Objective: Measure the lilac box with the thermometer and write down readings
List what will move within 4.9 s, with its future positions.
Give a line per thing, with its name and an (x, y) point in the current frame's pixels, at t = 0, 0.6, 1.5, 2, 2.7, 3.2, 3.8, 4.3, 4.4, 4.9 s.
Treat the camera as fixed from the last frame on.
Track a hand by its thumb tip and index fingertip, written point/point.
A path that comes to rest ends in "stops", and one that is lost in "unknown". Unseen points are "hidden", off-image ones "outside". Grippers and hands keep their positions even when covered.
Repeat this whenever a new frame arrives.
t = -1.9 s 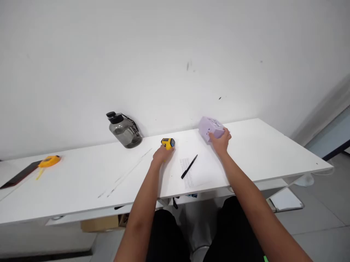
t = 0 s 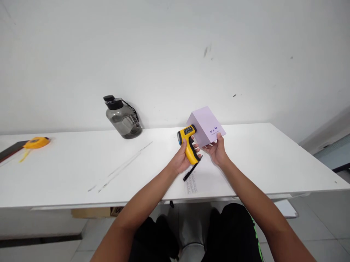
yellow and black infrared thermometer: (188, 143) (187, 143) (187, 143) (187, 143) (187, 143) (186, 143) (173, 136) (170, 136) (170, 136) (172, 139)
lilac box: (206, 127) (205, 127) (205, 128) (205, 128) (205, 128) (205, 127) (214, 127) (215, 125) (211, 126) (215, 132)
left hand: (185, 138)/(193, 139) (184, 137)/(192, 139) (187, 138)/(193, 140) (187, 139)/(193, 140) (190, 141)/(193, 141) (189, 142)/(192, 140) (180, 141)/(173, 137) (176, 140)/(166, 136) (176, 141)/(166, 137) (178, 144)/(168, 138)
right hand: (219, 133)/(210, 133) (218, 132)/(209, 134) (218, 132)/(209, 133) (218, 132)/(210, 133) (218, 133)/(211, 134) (219, 133)/(212, 133) (229, 133)/(220, 133) (224, 133)/(228, 132) (219, 136)/(228, 131) (211, 139)/(225, 130)

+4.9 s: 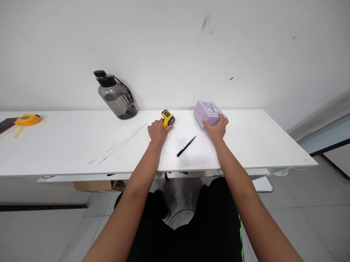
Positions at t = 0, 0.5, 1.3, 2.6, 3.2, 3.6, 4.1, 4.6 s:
yellow and black infrared thermometer: (167, 120) (168, 121) (168, 121) (171, 122) (172, 122) (171, 121) (173, 122) (174, 123)
black pen: (186, 146) (186, 146) (186, 146) (212, 111) (197, 144) (201, 150) (192, 144) (198, 142)
white paper sheet with handwriting: (194, 151) (194, 151) (194, 151) (194, 151) (194, 151) (194, 151) (184, 145) (179, 146)
left hand: (172, 125)/(163, 119) (174, 128)/(167, 124) (174, 126)/(167, 123) (176, 127)/(170, 123) (176, 126)/(169, 123) (176, 126)/(169, 122) (180, 126)/(171, 123) (180, 131)/(172, 123)
right hand: (204, 121)/(218, 113) (199, 127)/(212, 113) (195, 140)/(186, 136) (220, 124)/(227, 116) (197, 130)/(195, 128) (192, 143)/(190, 142) (188, 136)/(188, 133) (185, 137)/(185, 139)

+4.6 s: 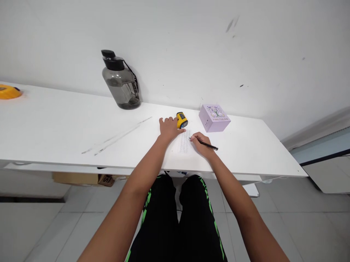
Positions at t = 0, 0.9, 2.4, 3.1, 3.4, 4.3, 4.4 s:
right hand: (192, 137)/(192, 139) (192, 136)/(193, 142) (193, 135)/(195, 142) (194, 135)/(196, 142) (195, 133)/(197, 142) (200, 128)/(196, 137) (202, 128)/(198, 135)

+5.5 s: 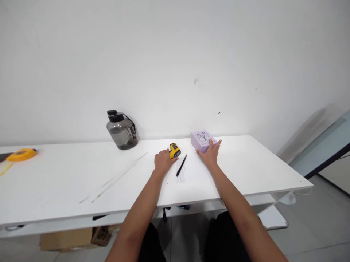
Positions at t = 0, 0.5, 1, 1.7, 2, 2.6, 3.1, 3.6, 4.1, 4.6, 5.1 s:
yellow and black infrared thermometer: (173, 151) (170, 146) (172, 143) (178, 150) (181, 153) (178, 152) stops
lilac box: (203, 141) (207, 141) (205, 138) (200, 138) (200, 138) (196, 139) stops
left hand: (177, 157)/(169, 152) (175, 150)/(165, 145) (173, 147)/(169, 142) (180, 147)/(180, 150) (184, 150)/(184, 154) (180, 146)/(183, 149) stops
right hand: (197, 150)/(210, 139) (204, 146)/(216, 140) (209, 143)/(216, 140) (212, 143)/(204, 141) (211, 143)/(203, 142) (204, 144)/(202, 144) stops

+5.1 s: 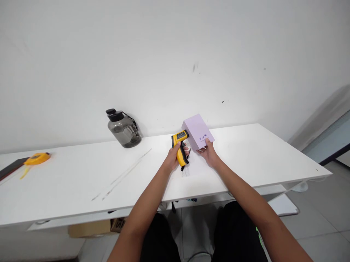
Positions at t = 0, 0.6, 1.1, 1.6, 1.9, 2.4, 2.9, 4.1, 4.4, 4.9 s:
yellow and black infrared thermometer: (180, 147) (180, 147) (180, 147) (180, 146) (180, 146) (181, 147) (181, 147) (173, 143) (175, 143) (177, 144)
lilac box: (198, 132) (198, 132) (198, 132) (198, 131) (198, 131) (198, 131) (198, 131) (208, 130) (206, 133) (204, 137)
left hand: (180, 141)/(185, 144) (181, 140)/(185, 145) (180, 140)/(184, 145) (180, 140)/(185, 145) (180, 140)/(185, 145) (180, 140)/(185, 145) (180, 140)/(185, 145) (175, 138)/(177, 140) (183, 145)/(175, 146) (183, 147)/(176, 146)
right hand: (206, 138)/(205, 137) (206, 138)/(204, 137) (206, 138)/(204, 137) (207, 138)/(204, 137) (207, 138)/(204, 137) (207, 138)/(204, 137) (207, 138)/(204, 137) (208, 138)/(224, 136) (203, 141)/(220, 134) (200, 145)/(214, 135)

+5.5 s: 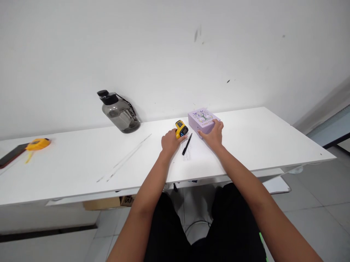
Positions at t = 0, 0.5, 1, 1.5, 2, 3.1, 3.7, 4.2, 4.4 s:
yellow and black infrared thermometer: (180, 130) (180, 132) (180, 133) (179, 132) (180, 132) (174, 131) stops
lilac box: (203, 122) (203, 121) (207, 118) stops
black pen: (187, 144) (187, 144) (187, 144) (187, 146) (188, 146) (201, 138) (198, 137) (195, 140) (195, 140)
left hand: (186, 136)/(178, 132) (185, 138)/(177, 134) (185, 139)/(177, 134) (185, 139)/(177, 134) (185, 138)/(176, 133) (181, 137)/(172, 133) stops
right hand: (198, 131)/(212, 120) (199, 132)/(212, 120) (212, 125)/(223, 115) (196, 141)/(187, 141) (192, 145)/(191, 147) (189, 138)/(186, 143) (187, 140)/(188, 146) (186, 142)/(189, 148) (186, 143)/(190, 149)

